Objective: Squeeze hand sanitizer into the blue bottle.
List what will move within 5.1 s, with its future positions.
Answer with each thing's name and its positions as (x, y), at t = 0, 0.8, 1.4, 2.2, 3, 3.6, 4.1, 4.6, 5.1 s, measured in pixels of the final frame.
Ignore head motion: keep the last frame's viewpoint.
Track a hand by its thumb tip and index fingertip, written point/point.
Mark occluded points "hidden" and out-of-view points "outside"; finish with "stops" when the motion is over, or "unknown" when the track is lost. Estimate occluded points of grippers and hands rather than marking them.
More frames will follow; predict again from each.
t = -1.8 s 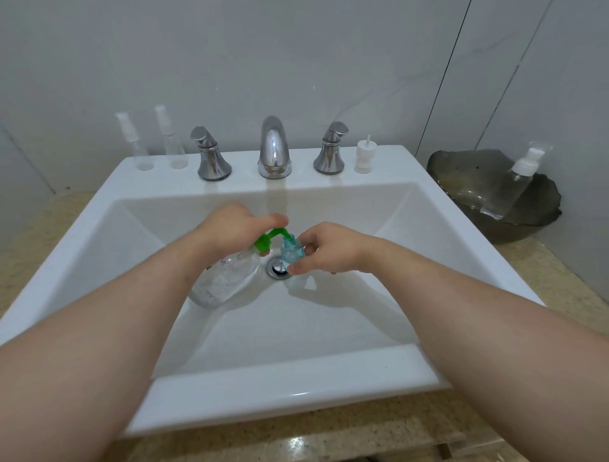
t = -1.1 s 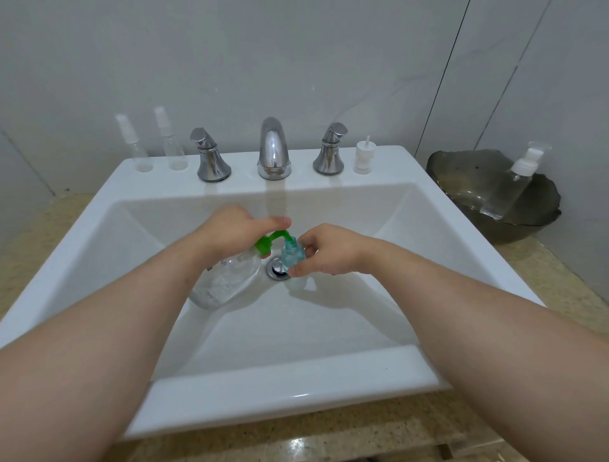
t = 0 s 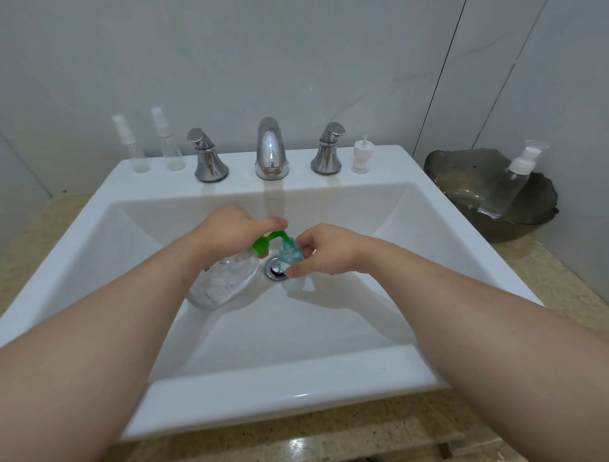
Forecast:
clear sanitizer bottle with green pump: (229, 274) (223, 265) (280, 276) (280, 276) (297, 270) (310, 273) (311, 274) (319, 275) (323, 276)
small blue bottle: (291, 257) (300, 250) (295, 238) (228, 238) (239, 246) (248, 255) (253, 258) (254, 249) (256, 248)
left hand: (285, 219)/(263, 249) (240, 182)/(245, 225) (241, 219)/(248, 247) (236, 223)/(227, 232) (252, 247)/(244, 240) (255, 268)/(252, 249) (257, 273)/(258, 254) (259, 263)/(260, 246) (258, 270)/(262, 249)
right hand: (285, 270)/(291, 262) (292, 265)/(306, 254) (285, 259)/(291, 248) (272, 258)/(278, 251) (273, 278)/(281, 209) (287, 269)/(271, 238) (264, 196)/(287, 252) (271, 199)/(293, 244) (273, 206)/(294, 243)

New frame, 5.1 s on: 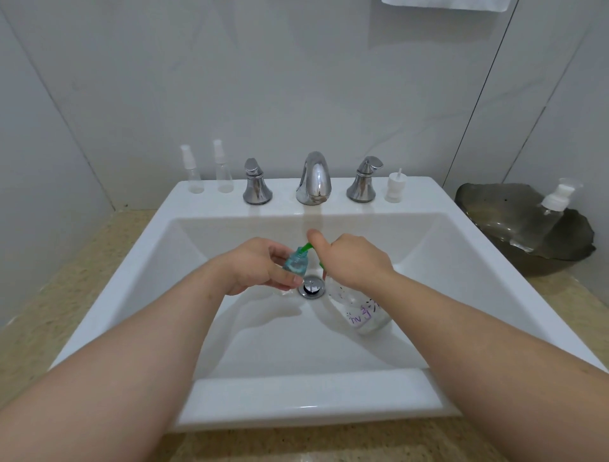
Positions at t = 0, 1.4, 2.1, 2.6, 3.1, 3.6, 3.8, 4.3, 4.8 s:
left hand: (296, 287)/(300, 268) (298, 285)/(304, 267) (297, 287)/(304, 267) (297, 286)/(305, 268) (295, 289)/(305, 271) (294, 291)/(304, 274) (295, 294)/(304, 278) stops

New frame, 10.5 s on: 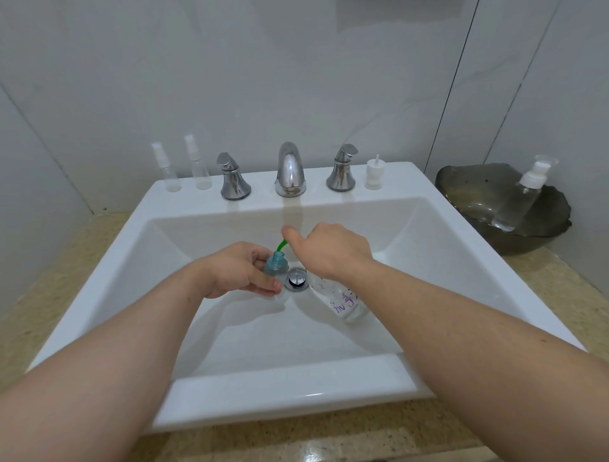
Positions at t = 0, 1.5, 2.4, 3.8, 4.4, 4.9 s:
clear sanitizer bottle with green pump: (337, 289) (337, 289) (337, 288) (348, 267) stops
small blue bottle: (276, 269) (276, 268) (276, 269) (275, 267) (280, 253) (285, 248)
white spray cap: (374, 173) (374, 173) (374, 173) (374, 173) (374, 173) (390, 165)
left hand: (276, 291)/(285, 274) (276, 290)/(285, 275) (276, 291)/(286, 276) (278, 289)/(284, 267) (285, 273)/(287, 254) (289, 266)/(290, 248)
right hand: (290, 224)/(314, 256) (291, 224)/(314, 257) (291, 225)/(315, 257) (350, 208)/(331, 243) (382, 172)/(391, 170) (376, 165)/(394, 151)

